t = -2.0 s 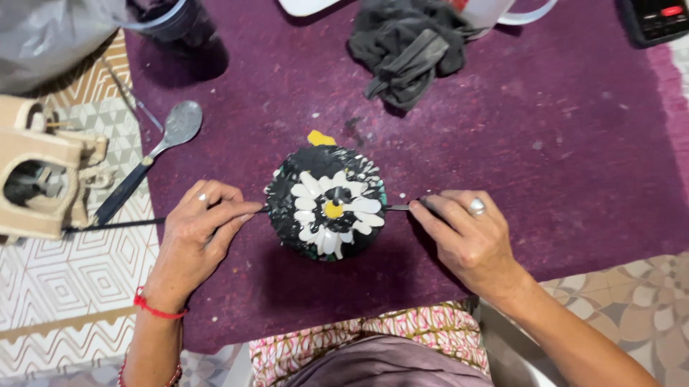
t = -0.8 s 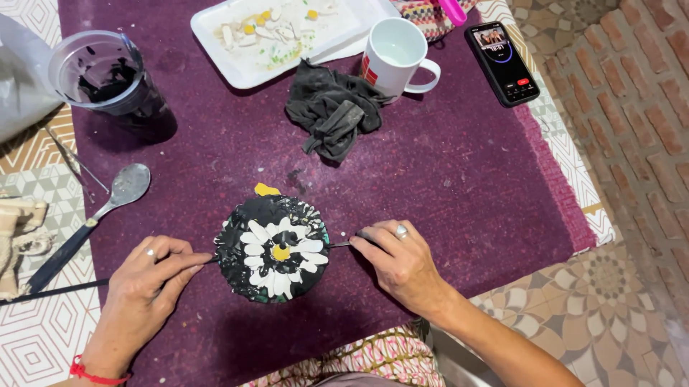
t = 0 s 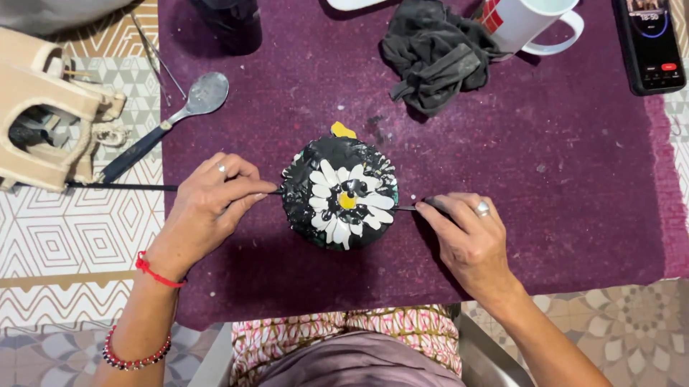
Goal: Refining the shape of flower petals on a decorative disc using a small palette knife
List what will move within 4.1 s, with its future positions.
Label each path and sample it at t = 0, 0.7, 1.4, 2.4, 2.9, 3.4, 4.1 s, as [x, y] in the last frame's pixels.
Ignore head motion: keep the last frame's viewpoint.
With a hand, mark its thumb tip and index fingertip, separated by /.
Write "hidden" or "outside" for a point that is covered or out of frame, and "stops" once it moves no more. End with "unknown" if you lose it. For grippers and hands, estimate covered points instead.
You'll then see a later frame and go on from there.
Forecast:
small metal palette knife: [424, 205] [422, 205] [421, 206] [428, 214] [441, 196] outside outside
left hand: [267, 191]/[272, 192] [267, 190]/[271, 191] [268, 189]/[272, 191] [267, 190]/[271, 191] [268, 193]/[269, 191] [261, 46]/outside [277, 23]/outside
right hand: [435, 212]/[420, 210] [433, 210]/[416, 208] [433, 211]/[416, 209] [437, 232]/[422, 219] [455, 199]/[438, 195] outside outside

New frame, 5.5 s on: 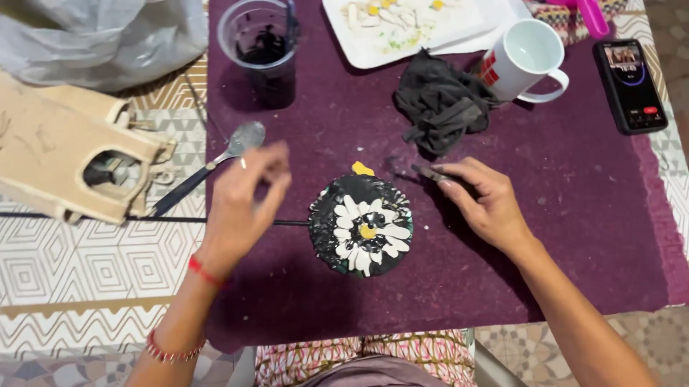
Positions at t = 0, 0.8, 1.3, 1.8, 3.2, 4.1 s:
small metal palette knife: [436, 175] [427, 201] [421, 201] [419, 199] [433, 208] [438, 208]
left hand: [290, 179]/[289, 153] [305, 220]/[306, 222] stops
right hand: [442, 180]/[436, 169] [435, 206]/[423, 205] [432, 206]/[417, 206] [433, 202]/[417, 203] [442, 212]/[427, 214] [443, 214]/[434, 212]

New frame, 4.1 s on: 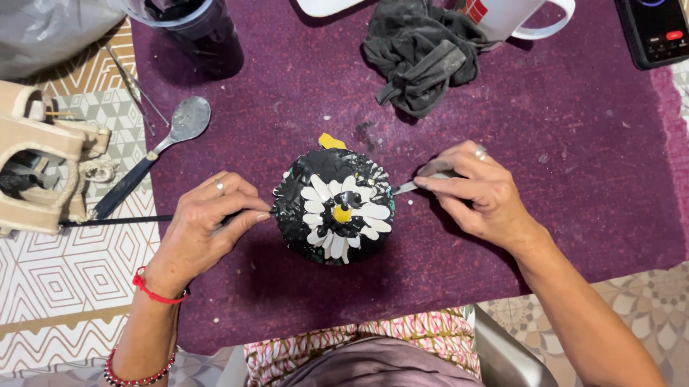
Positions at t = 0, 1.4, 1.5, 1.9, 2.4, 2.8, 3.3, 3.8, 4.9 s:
small metal palette knife: [422, 182] [406, 258] [407, 261] [409, 256] [404, 262] [403, 265] [403, 258] [398, 258] [396, 259]
right hand: [428, 188]/[417, 187] [404, 270]/[405, 263] [406, 271]/[406, 265] [410, 264]/[411, 260] [403, 268]/[407, 263] [403, 270]/[406, 270] [403, 266]/[404, 259] [396, 267]/[398, 260] [399, 266]/[398, 261]

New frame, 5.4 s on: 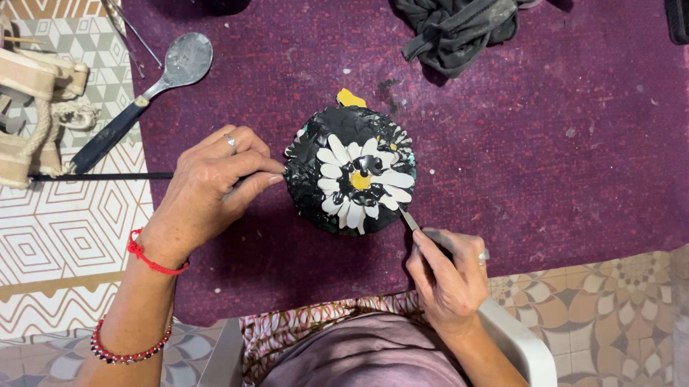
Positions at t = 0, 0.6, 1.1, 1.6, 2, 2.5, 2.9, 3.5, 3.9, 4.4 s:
small metal palette knife: [418, 231] [415, 234] [414, 233] [422, 236] [412, 241] [424, 237] [419, 242] [410, 246] [402, 243] [405, 239]
right hand: [416, 237]/[420, 232] [411, 244]/[415, 236] [412, 242]/[416, 235] [423, 243]/[424, 239] [411, 245]/[411, 242] [425, 246]/[427, 242] [421, 249]/[422, 246] [407, 251]/[408, 251] [399, 251]/[400, 246] [404, 248]/[406, 242]

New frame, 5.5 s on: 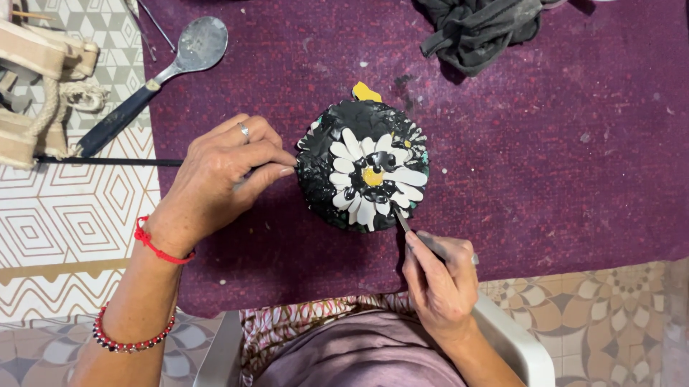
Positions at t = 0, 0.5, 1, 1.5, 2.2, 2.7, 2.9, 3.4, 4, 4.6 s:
small metal palette knife: [410, 233] [406, 236] [409, 232] [405, 230] [408, 238] [404, 243] [402, 244] [406, 245] [397, 238] [393, 239]
right hand: [409, 244]/[415, 233] [405, 249]/[408, 237] [405, 246]/[412, 233] [402, 243]/[402, 230] [404, 252]/[405, 239] [401, 251]/[403, 243] [398, 254]/[400, 246] [404, 251]/[405, 248] [396, 245]/[395, 237] [395, 247]/[392, 239]

